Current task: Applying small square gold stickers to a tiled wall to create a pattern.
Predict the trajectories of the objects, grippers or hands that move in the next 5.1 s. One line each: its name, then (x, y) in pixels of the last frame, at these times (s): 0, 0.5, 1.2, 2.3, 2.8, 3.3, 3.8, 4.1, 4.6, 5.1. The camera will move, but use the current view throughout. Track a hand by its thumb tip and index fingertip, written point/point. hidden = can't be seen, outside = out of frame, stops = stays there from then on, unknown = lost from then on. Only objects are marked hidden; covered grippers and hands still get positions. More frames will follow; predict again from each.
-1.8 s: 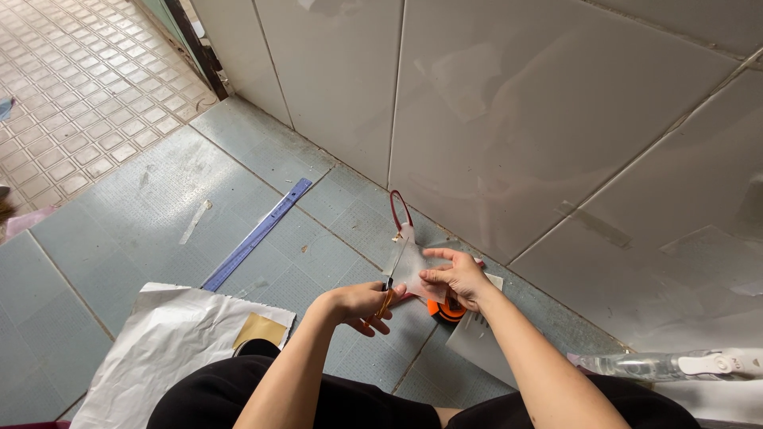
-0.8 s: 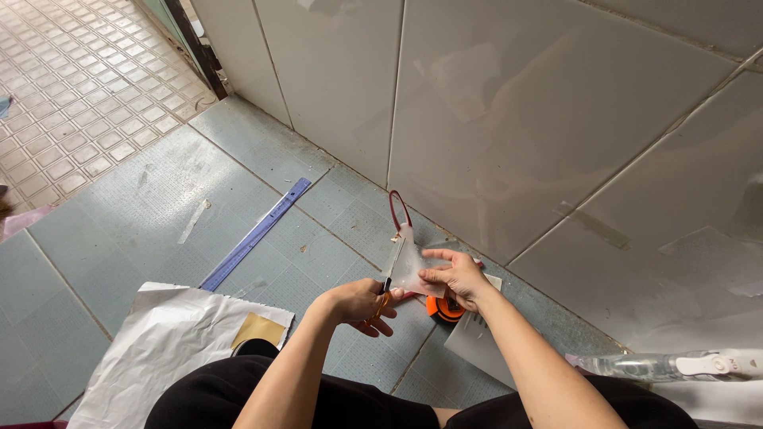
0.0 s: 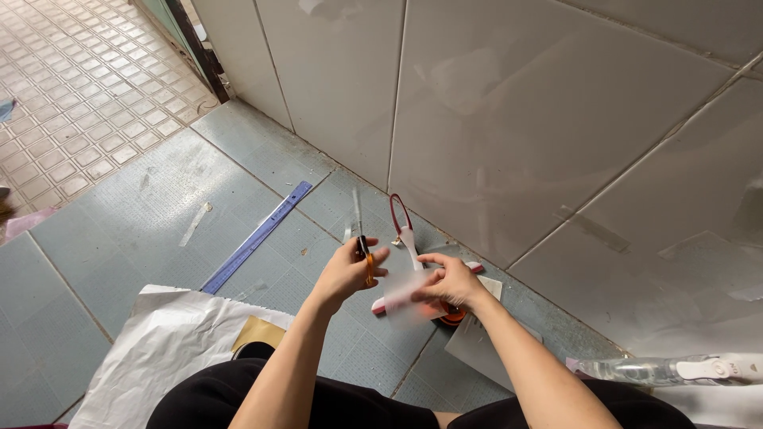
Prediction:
scissors with orange and black handles: (361, 240) (348, 233) (375, 247) (388, 279) (388, 280) (387, 278) (384, 267) (359, 239) (357, 233) (380, 249)
small translucent film piece: (408, 298) (404, 256) (434, 244) (429, 253) (431, 253) (431, 248) (429, 244) (421, 259) (398, 247) (426, 240)
left hand: (393, 247)/(378, 244) (378, 257)/(364, 245) (399, 257)/(388, 264) (404, 294)/(390, 305) (400, 298)/(393, 306) (398, 294)/(385, 305) (401, 281)/(387, 290) (374, 229)/(375, 253) (389, 258)/(374, 238) (405, 258)/(395, 260)
right hand: (411, 302)/(417, 262) (440, 234)/(434, 246) (437, 242)/(441, 245) (431, 252)/(436, 255) (430, 252)/(436, 255) (435, 245)/(442, 248) (432, 245)/(435, 255) (422, 247)/(427, 245) (424, 253)/(415, 230) (437, 238)/(440, 237)

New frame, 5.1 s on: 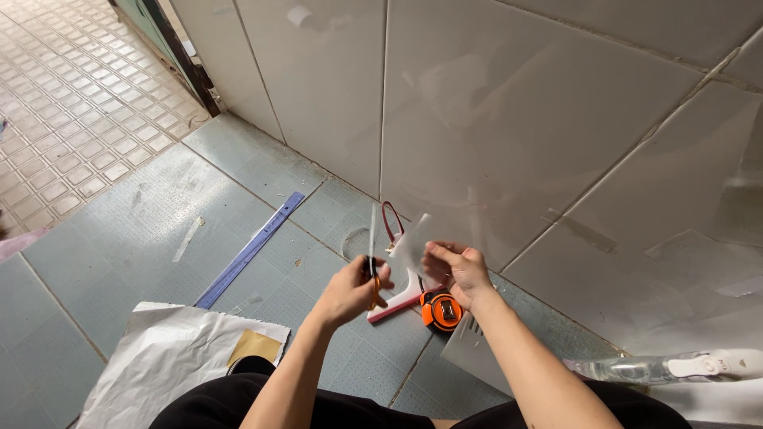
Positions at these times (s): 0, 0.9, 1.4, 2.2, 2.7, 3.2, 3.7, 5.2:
scissors with orange and black handles: (371, 259) (386, 278) (387, 279) (369, 266) (361, 247) (339, 239) (338, 237) (365, 263)
small translucent film piece: (417, 248) (421, 248) (421, 248) (427, 246) (405, 278) (393, 252) (387, 264) (409, 310)
left hand: (395, 267)/(387, 269) (404, 294)/(397, 301) (405, 297)/(396, 306) (393, 267)/(381, 280) (389, 274)/(378, 248) (369, 248)/(347, 238) (375, 264)/(349, 228) (391, 304)/(377, 264)
right hand: (428, 245)/(431, 244) (428, 245)/(432, 244) (429, 246)/(433, 245) (436, 241)/(439, 240) (411, 278)/(413, 270) (420, 263)/(410, 256) (402, 268)/(400, 235) (403, 300)/(405, 275)

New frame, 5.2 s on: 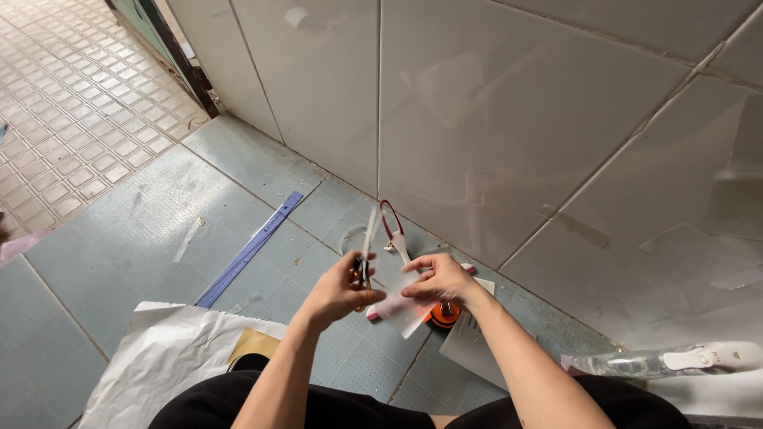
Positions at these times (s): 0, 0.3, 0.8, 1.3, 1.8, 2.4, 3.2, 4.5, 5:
scissors with orange and black handles: (364, 260) (356, 257) (370, 279) (383, 294) (382, 292) (382, 292) (376, 290) (382, 286) (384, 284)
small translucent film piece: (408, 306) (396, 286) (416, 265) (418, 263) (418, 263) (419, 263) (434, 243) (412, 272) (412, 272)
left hand: (390, 300)/(376, 261) (374, 290)/(365, 261) (394, 287)/(379, 294) (396, 302)/(386, 312) (398, 301)/(389, 311) (395, 305)/(393, 308) (389, 295)/(386, 304) (402, 293)/(390, 297) (403, 290)/(395, 300)
right hand: (402, 297)/(404, 272) (396, 272)/(406, 265) (419, 268)/(432, 251) (421, 263)/(428, 246) (419, 264)/(427, 247) (420, 263)/(427, 246) (435, 248)/(444, 236) (406, 276)/(410, 257) (406, 276)/(408, 257)

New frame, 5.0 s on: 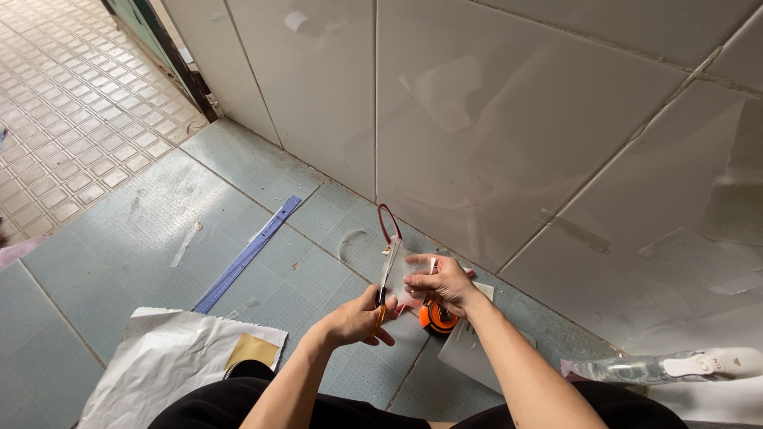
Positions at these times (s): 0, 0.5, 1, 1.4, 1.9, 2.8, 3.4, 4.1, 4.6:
scissors with orange and black handles: (383, 288) (383, 287) (383, 287) (370, 277) (343, 250) (345, 249) (309, 243) (338, 242) (345, 244)
small translucent film piece: (411, 276) (412, 275) (411, 275) (410, 274) (401, 294) (400, 302) (378, 269) (398, 273) (400, 260)
left hand: (401, 294)/(394, 304) (401, 297)/(393, 305) (401, 304)/(394, 301) (387, 274)/(381, 282) (386, 276)/(353, 243) (378, 272)/(354, 245) (350, 252)/(325, 235) (374, 258)/(357, 236) (378, 269)/(360, 241)
right hand: (405, 281)/(407, 261) (404, 278)/(406, 258) (405, 278)/(407, 258) (406, 277)/(408, 258) (398, 299)/(395, 268) (396, 309)/(387, 275) (401, 281)/(399, 259) (404, 273)/(397, 254) (401, 266)/(402, 245)

